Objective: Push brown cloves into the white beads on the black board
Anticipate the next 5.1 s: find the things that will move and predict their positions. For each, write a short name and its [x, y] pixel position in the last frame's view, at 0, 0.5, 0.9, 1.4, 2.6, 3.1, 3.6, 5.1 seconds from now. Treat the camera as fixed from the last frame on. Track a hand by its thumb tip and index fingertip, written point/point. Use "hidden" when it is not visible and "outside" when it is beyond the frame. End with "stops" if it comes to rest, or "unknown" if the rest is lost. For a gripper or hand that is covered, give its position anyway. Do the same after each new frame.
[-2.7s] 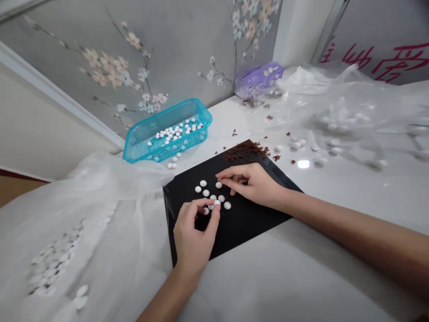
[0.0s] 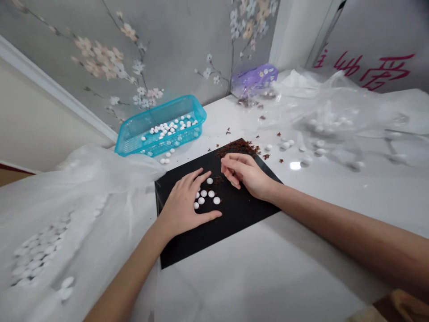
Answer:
white bead: [189, 185] [189, 185] [186, 188] [189, 191] [209, 208] [208, 210] [208, 209] [215, 206]
left hand: [217, 210]/[210, 173] [199, 202]/[193, 176] [183, 190]/[187, 187] [187, 194]/[187, 191] [208, 211]/[205, 211] [208, 210]/[204, 215] [208, 211]/[204, 217] [213, 210]/[195, 186]
right hand: [220, 159]/[227, 172] [219, 159]/[227, 174] [220, 175]/[219, 175] [220, 170]/[218, 173] [213, 195]/[212, 200] [215, 211]/[212, 216] [217, 216]/[214, 220] [213, 195]/[209, 194]

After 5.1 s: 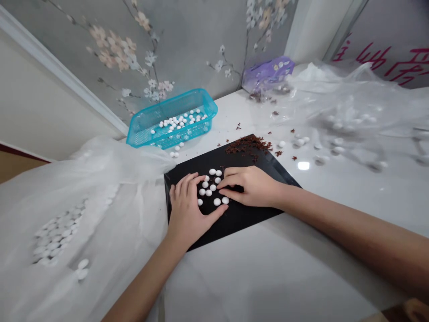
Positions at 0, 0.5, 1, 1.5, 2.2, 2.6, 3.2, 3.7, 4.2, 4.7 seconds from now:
handful of white beads: [211, 186] [213, 183] [213, 169] [201, 155] [200, 151] [172, 146] [187, 162] [188, 168] [200, 183] [190, 162]
white bead: hidden hidden hidden hidden hidden hidden [200, 201] [203, 193] [208, 183] hidden
left hand: [221, 204]/[205, 179] [231, 201]/[210, 165] [220, 172]/[219, 171] [207, 156]/[205, 160] [213, 149]/[205, 158] [184, 125]/[177, 137] [194, 147]/[192, 152] [197, 153]/[195, 158] [211, 164]/[208, 173] unknown
right hand: [223, 188]/[218, 187] [227, 175]/[219, 172] [231, 166]/[228, 164] [231, 166]/[227, 165] [231, 166]/[227, 166] [231, 167]/[226, 169] [211, 225]/[208, 209] [213, 212]/[205, 206] [222, 188]/[210, 189] [222, 183]/[212, 182]

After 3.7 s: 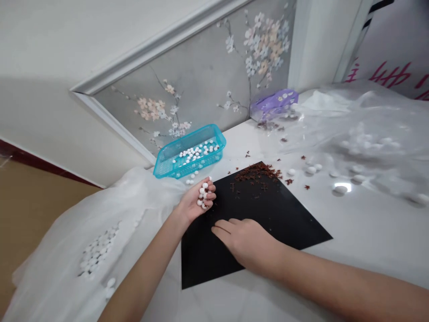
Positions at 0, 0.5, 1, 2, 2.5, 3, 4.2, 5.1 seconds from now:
handful of white beads: [203, 194] [213, 209] [205, 189] [191, 154] stops
white bead: [213, 221] [215, 212] hidden hidden hidden hidden hidden hidden
white bead: hidden hidden hidden hidden hidden [198, 178] [226, 217] [226, 214]
left hand: [210, 181]/[207, 186] [222, 192]/[219, 201] unknown
right hand: [225, 241]/[217, 234] [228, 218]/[217, 219] [228, 214]/[220, 211] [234, 203]/[229, 206] [234, 211]/[229, 211] [220, 232]/[212, 209] [230, 210]/[227, 215] [235, 201]/[231, 204]

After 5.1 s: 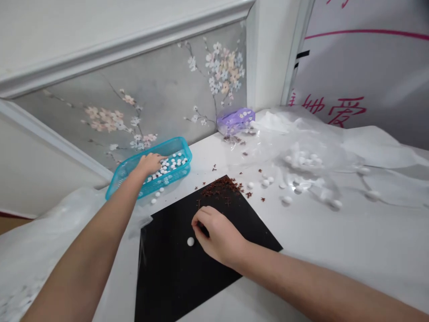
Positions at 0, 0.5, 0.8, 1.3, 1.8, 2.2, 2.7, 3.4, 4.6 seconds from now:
white bead: [190, 241] [190, 241] [190, 241] [193, 246] [193, 247] [193, 250] [192, 243] [188, 235] [188, 235]
white bead: [153, 201] [153, 201] [153, 201] [153, 201] [153, 201] [153, 201] [153, 201] [153, 201] [191, 235]
brown clove: hidden hidden hidden [193, 240] [191, 244] [192, 250] hidden hidden hidden
left hand: [159, 163]/[168, 160] [145, 167]/[151, 167] [171, 214]/[175, 209] [195, 249]/[194, 247] [196, 251]/[194, 250] [196, 253]/[194, 252] [193, 246]/[193, 242] [152, 208]/[149, 194] [191, 250]/[191, 244]
right hand: [201, 226]/[196, 231] [201, 224]/[194, 227] [202, 221]/[193, 221] [199, 240]/[192, 231] [200, 247]/[194, 238] [202, 254]/[193, 253] [212, 214]/[208, 207] [209, 215]/[210, 217] [197, 234]/[196, 236]

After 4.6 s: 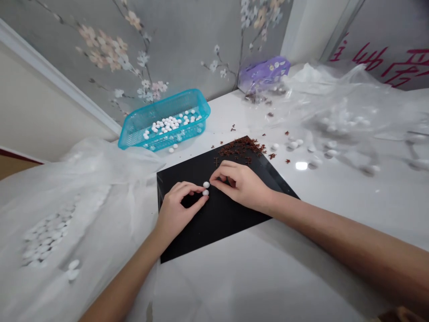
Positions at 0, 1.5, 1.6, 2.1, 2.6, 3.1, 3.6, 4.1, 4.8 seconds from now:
white bead: [171, 150] [171, 150] [171, 150] [171, 150] [171, 150] [179, 158] [191, 169] [206, 201] [207, 202]
left hand: [205, 197]/[204, 192] [338, 143]/[341, 127] [315, 124]/[314, 106] [204, 152]/[204, 144] [215, 148]/[215, 136] [178, 137]/[180, 137] [191, 171]/[192, 170] [209, 201]/[208, 206] [209, 204]/[208, 205]

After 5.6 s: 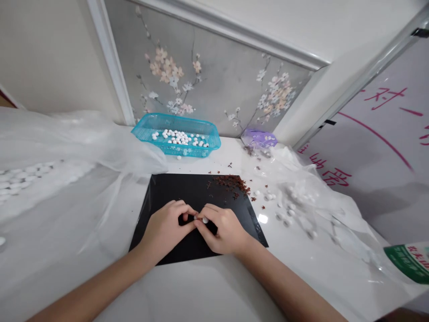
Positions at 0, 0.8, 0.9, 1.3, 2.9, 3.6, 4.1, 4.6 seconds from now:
white bead: [196, 217] [193, 198] [193, 198] [193, 198] [193, 198] [193, 198] [193, 198] hidden
white bead: [179, 157] [179, 157] hidden hidden [191, 222] [190, 224] [283, 208] hidden
left hand: [195, 220]/[192, 221] [197, 190]/[196, 191] [188, 170]/[189, 169] [180, 163]/[181, 161] [190, 226]/[189, 219] [190, 225]/[184, 223] [284, 210]/[291, 199] [279, 200]/[284, 189]
right hand: [198, 222]/[198, 226] [233, 187]/[226, 187] [234, 186]/[227, 184] [237, 185]/[230, 183] [207, 201]/[213, 195] [202, 205]/[213, 202] unknown

